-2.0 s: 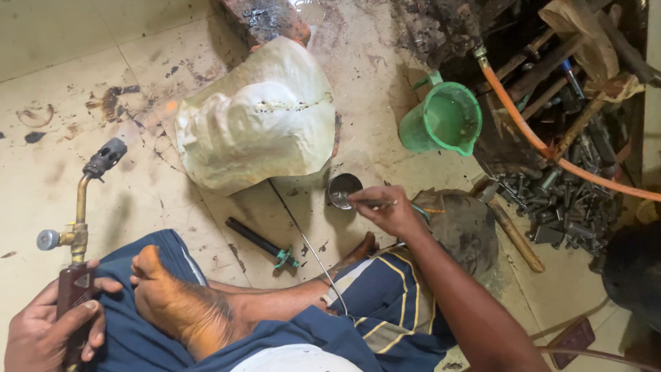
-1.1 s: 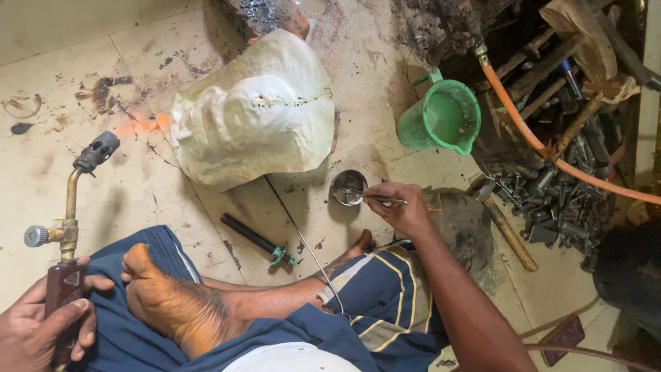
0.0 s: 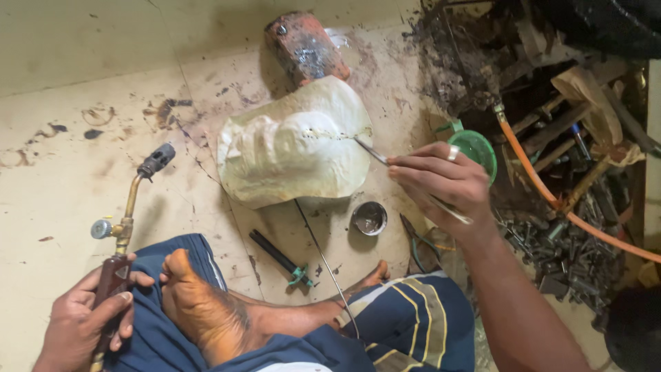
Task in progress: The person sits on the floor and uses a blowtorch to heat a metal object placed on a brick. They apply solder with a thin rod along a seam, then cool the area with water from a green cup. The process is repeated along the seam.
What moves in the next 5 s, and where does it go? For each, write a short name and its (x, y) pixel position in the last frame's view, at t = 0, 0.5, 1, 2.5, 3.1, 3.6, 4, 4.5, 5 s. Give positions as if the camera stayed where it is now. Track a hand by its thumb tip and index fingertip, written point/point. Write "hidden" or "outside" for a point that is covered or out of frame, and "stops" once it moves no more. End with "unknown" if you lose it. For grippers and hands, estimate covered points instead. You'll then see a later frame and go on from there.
metal tweezers: (411, 180) (385, 161) (438, 173) (426, 174) (402, 159) (394, 149) (408, 154) (414, 222) (405, 216)
right hand: (400, 181)/(397, 169) (375, 167)/(366, 152) (413, 169)/(416, 158) (414, 173)/(411, 162) (390, 162)/(385, 150) (382, 155)/(378, 141) (393, 155)/(391, 143) (406, 224)/(404, 215) (402, 222)/(393, 211)

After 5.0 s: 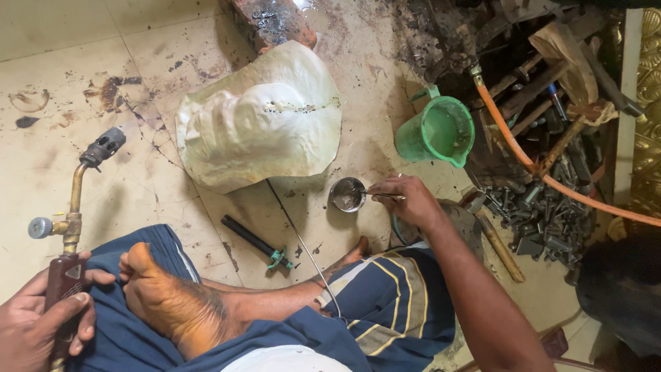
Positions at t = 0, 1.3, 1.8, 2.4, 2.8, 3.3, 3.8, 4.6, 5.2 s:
brass blowtorch with dark red handle: (72, 226) (77, 227) (84, 221) (76, 224) (76, 224) (76, 222) (72, 219) (258, 220) (292, 217)
metal tweezers: (382, 195) (378, 185) (461, 166) (350, 121) (338, 114) (326, 113) (408, 181) (428, 197) (428, 197)
left hand: (82, 297)/(85, 258) (87, 296)/(93, 257) (98, 292)/(102, 270) (88, 295)/(93, 258) (88, 291)/(91, 256) (88, 292)/(95, 260) (85, 298)/(91, 270) (234, 307)/(207, 235) (250, 309)/(239, 248)
right hand: (379, 201)/(369, 191) (365, 192)/(361, 183) (430, 156)/(427, 150) (344, 129)/(328, 114) (322, 122)/(316, 108) (315, 122)/(309, 109) (391, 185)/(386, 174) (258, 221)/(289, 212) (295, 212)/(307, 192)

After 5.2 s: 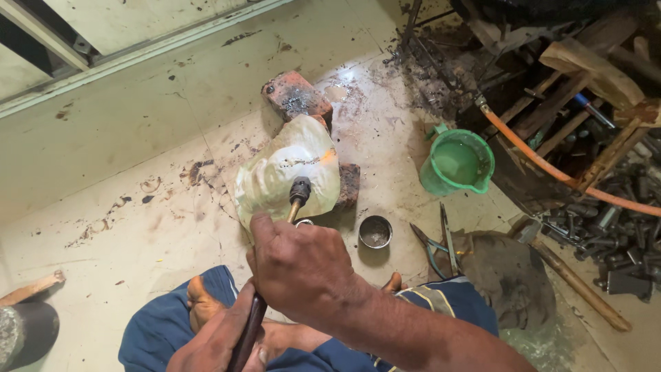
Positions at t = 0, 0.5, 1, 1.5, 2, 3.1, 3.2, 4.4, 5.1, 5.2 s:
brass blowtorch with dark red handle: (274, 258) (268, 260) (266, 263) (275, 264) (300, 263) (283, 260) (283, 261) (249, 215) (247, 239) (247, 239)
left hand: (254, 339)/(245, 286) (255, 342)/(245, 288) (253, 341)/(252, 297) (261, 344)/(263, 302) (298, 336)/(286, 282) (281, 344)/(269, 275) (278, 344)/(268, 275) (233, 286)/(230, 232) (215, 328)/(214, 264) (212, 327)/(214, 263)
right hand: (255, 250)/(263, 235) (248, 254)/(259, 244) (242, 267)/(258, 256) (244, 265)/(253, 250) (290, 269)/(293, 238) (271, 277)/(277, 232) (272, 274)/(274, 235) (375, 335)/(373, 298) (226, 248)/(237, 206) (229, 249)/(241, 206)

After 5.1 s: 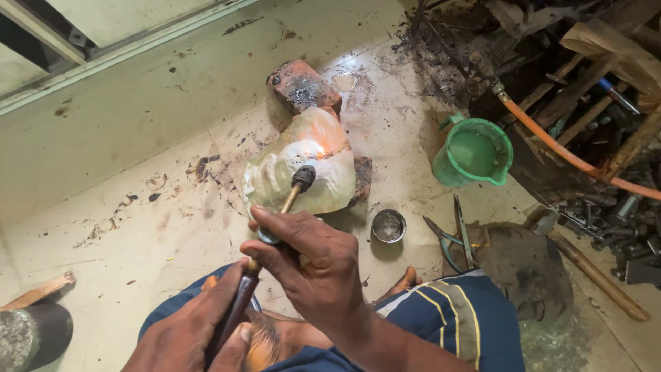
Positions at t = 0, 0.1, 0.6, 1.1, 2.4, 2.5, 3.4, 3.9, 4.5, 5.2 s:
left hand: (237, 329)/(232, 263) (234, 327)/(232, 262) (240, 326)/(237, 260) (236, 311)/(237, 250) (244, 334)/(239, 264) (242, 334)/(241, 264) (225, 331)/(226, 264) (246, 329)/(233, 265) (245, 323)/(237, 258) (242, 316)/(238, 248)
right hand: (246, 250)/(255, 205) (249, 251)/(259, 205) (257, 253)/(277, 197) (333, 294)/(339, 265) (254, 251)/(267, 206) (253, 252)/(267, 207) (328, 247)/(342, 210) (252, 269)/(275, 209) (253, 239)/(265, 201) (384, 271)/(372, 246)

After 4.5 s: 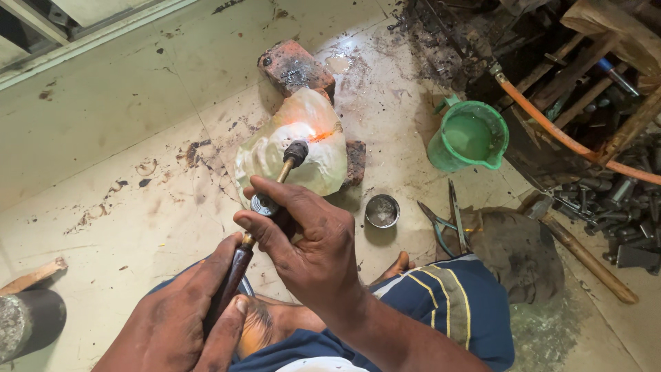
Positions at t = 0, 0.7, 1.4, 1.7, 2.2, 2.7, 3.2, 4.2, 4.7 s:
thin metal rod with looped end: (331, 246) (331, 246) (342, 272) (395, 292) (509, 257) (372, 299) (351, 261) hidden hidden
left hand: (237, 305)/(228, 241) (233, 298)/(228, 231) (236, 289)/(238, 227) (230, 299)/(228, 228) (222, 304)/(219, 238) (224, 308)/(219, 242) (222, 310)/(220, 243) (222, 318)/(219, 247) (221, 317)/(216, 246)
right hand: (241, 220)/(253, 182) (379, 253)/(367, 229) (359, 292)/(338, 278) (390, 299)/(379, 276) (526, 327)/(505, 301) (388, 331)/(369, 304) (353, 300)/(341, 268) (233, 223)/(247, 187) (227, 229)/(246, 179)

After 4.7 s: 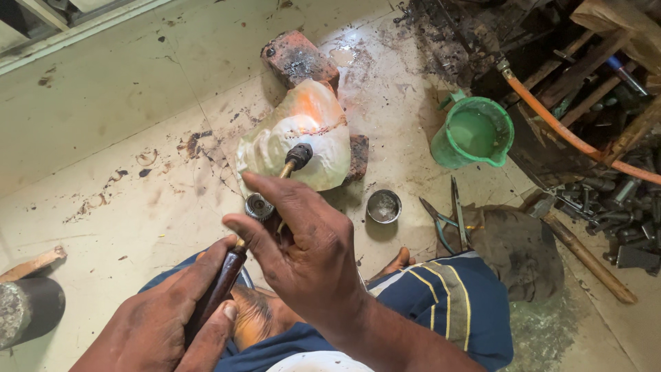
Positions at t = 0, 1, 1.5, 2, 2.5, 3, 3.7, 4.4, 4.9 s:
brass blowtorch with dark red handle: (255, 221) (254, 214) (245, 211) (250, 216) (253, 217) (248, 217) (245, 218) (245, 218) (255, 221)
thin metal rod with looped end: hidden (364, 285) (368, 289) (412, 312) (498, 271) (433, 224) (420, 224) (434, 226) (290, 203)
right hand: (228, 225)/(248, 175) (360, 300)/(357, 284) (370, 298)/(363, 291) (436, 340)/(413, 335) (540, 307)/(519, 279) (431, 223)/(419, 208) (414, 219)/(402, 207) (429, 220)/(417, 207) (236, 242)/(265, 181)

